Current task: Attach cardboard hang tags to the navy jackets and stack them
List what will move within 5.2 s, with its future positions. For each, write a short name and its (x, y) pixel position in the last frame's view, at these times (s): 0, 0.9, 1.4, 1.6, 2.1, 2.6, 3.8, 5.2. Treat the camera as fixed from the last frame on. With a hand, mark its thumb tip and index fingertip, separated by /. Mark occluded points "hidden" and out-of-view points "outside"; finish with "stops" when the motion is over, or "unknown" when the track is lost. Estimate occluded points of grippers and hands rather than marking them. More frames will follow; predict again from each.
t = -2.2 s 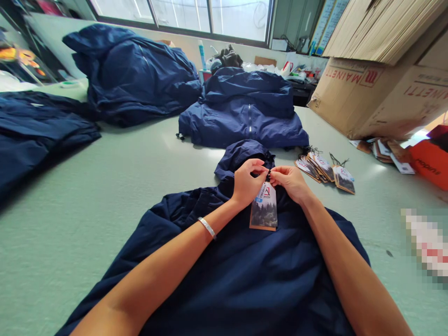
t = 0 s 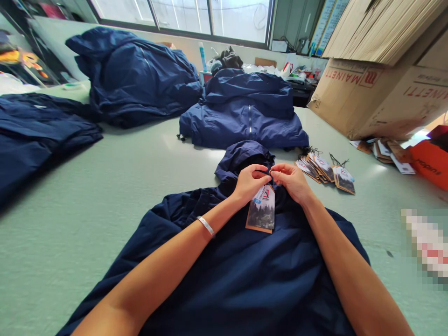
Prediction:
left hand: (272, 178)/(269, 171) (271, 177)/(265, 169) (271, 179)/(265, 168) (270, 179)/(264, 170) (272, 178)/(268, 177) (271, 177)/(269, 178) (272, 180)/(273, 181) (267, 180)/(268, 184)
right hand: (270, 173)/(272, 171) (270, 174)/(270, 172) (269, 174)/(270, 174) (271, 172)/(272, 173) (271, 171)/(272, 175) (275, 172)/(273, 174) (269, 175)/(275, 185) (275, 176)/(285, 187)

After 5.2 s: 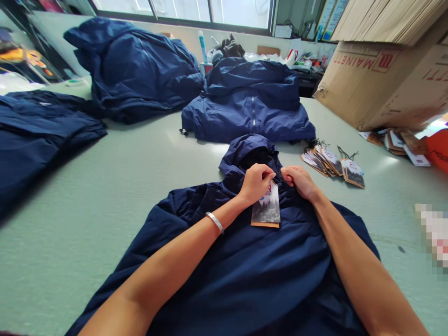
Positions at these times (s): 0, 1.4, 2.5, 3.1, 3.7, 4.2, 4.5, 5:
right hand: (280, 170)/(291, 181) (278, 169)/(282, 176) (279, 168)/(278, 170) (279, 172)/(280, 171) (281, 173)/(283, 178) (284, 170)/(287, 178) stops

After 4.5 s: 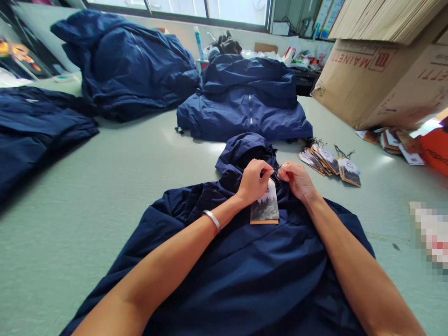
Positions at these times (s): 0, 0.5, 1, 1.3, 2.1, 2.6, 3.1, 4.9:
left hand: (271, 170)/(271, 175) (273, 171)/(273, 177) (272, 171)/(273, 176) (274, 171)/(273, 177) (266, 165)/(266, 169) (265, 163)/(268, 167) (264, 162)/(269, 165) (197, 245)/(199, 193)
right hand: (282, 168)/(287, 176) (280, 167)/(284, 175) (279, 171)/(285, 179) (280, 169)/(289, 179) (286, 154)/(276, 174) (282, 158)/(274, 173) (278, 164)/(273, 174) (297, 229)/(298, 218)

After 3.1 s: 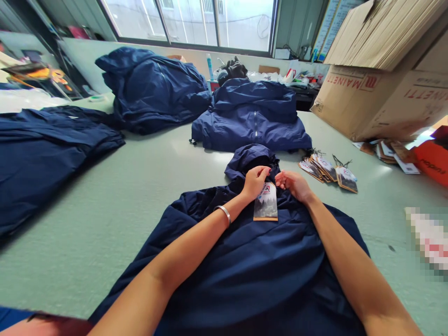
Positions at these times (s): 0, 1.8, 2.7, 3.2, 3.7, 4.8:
navy hooded jacket: (253, 258) (255, 255) (246, 211) (247, 86) (251, 110) (251, 110)
navy hooded jacket: (43, 154) (43, 154) (43, 154) (43, 154) (43, 154) outside
left hand: (267, 169)/(272, 171) (209, 239)/(210, 195) (186, 158)/(188, 158) (215, 66)/(211, 53) (172, 162)/(177, 153) (99, 225)/(106, 231)
right hand: (280, 170)/(276, 179) (297, 229)/(299, 220) (325, 174)/(318, 171) (280, 74)/(287, 67) (267, 160)/(266, 157) (160, 173)/(167, 177)

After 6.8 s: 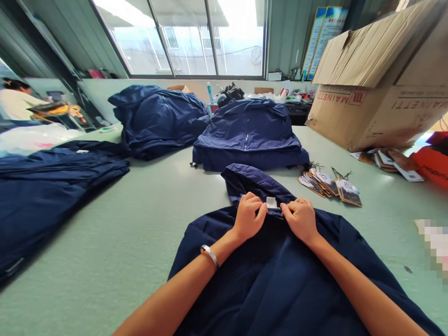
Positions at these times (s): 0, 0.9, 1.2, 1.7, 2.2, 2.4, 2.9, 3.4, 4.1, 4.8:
navy hooded jacket: (270, 271) (271, 274) (271, 274) (270, 283) (270, 283) (270, 282) (271, 280) (270, 277) (271, 278) (288, 284)
left hand: (266, 206)/(266, 215) (267, 211)/(272, 212) (263, 214)/(269, 208) (267, 214)/(272, 212) (273, 219)/(274, 218) (272, 220)/(275, 219) (272, 209)/(273, 212) (272, 207)/(271, 211) (270, 205)/(271, 207) (342, 225)/(348, 221)
right hand: (282, 204)/(283, 217) (277, 209)/(274, 209) (279, 207)/(275, 208) (282, 227)/(280, 232) (283, 224)/(277, 230) (277, 228)/(275, 230) (276, 230)/(276, 234) (277, 230)/(275, 234) (281, 228)/(281, 229) (355, 211)/(350, 205)

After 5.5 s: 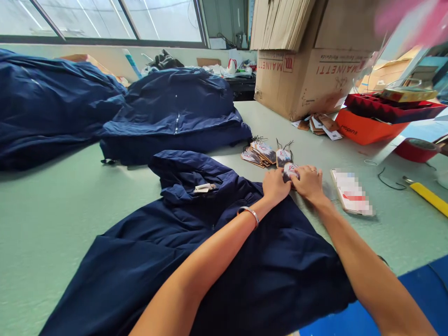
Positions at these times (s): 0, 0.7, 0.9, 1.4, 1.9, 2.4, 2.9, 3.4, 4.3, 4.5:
forest-print cardboard hang tag: (291, 173) (292, 171) (293, 170) (288, 170) (228, 205) (205, 236) (213, 252) (208, 265) (213, 258) (218, 251)
left hand: (289, 181)/(284, 172) (290, 179)/(289, 167) (292, 179)/(290, 165) (288, 166)/(283, 156) (225, 195)/(227, 186) (206, 214)/(208, 214) (218, 225)/(220, 228) (208, 210)/(209, 215) (192, 203)/(190, 189) (200, 201)/(204, 198)
right hand: (292, 175)/(293, 171) (295, 168)/(293, 168) (294, 165)/(296, 166) (291, 162)/(297, 160) (222, 193)/(239, 173) (201, 216)/(214, 199) (209, 207)/(221, 198) (198, 225)/(207, 213) (202, 215)/(212, 213) (207, 208)/(217, 206)

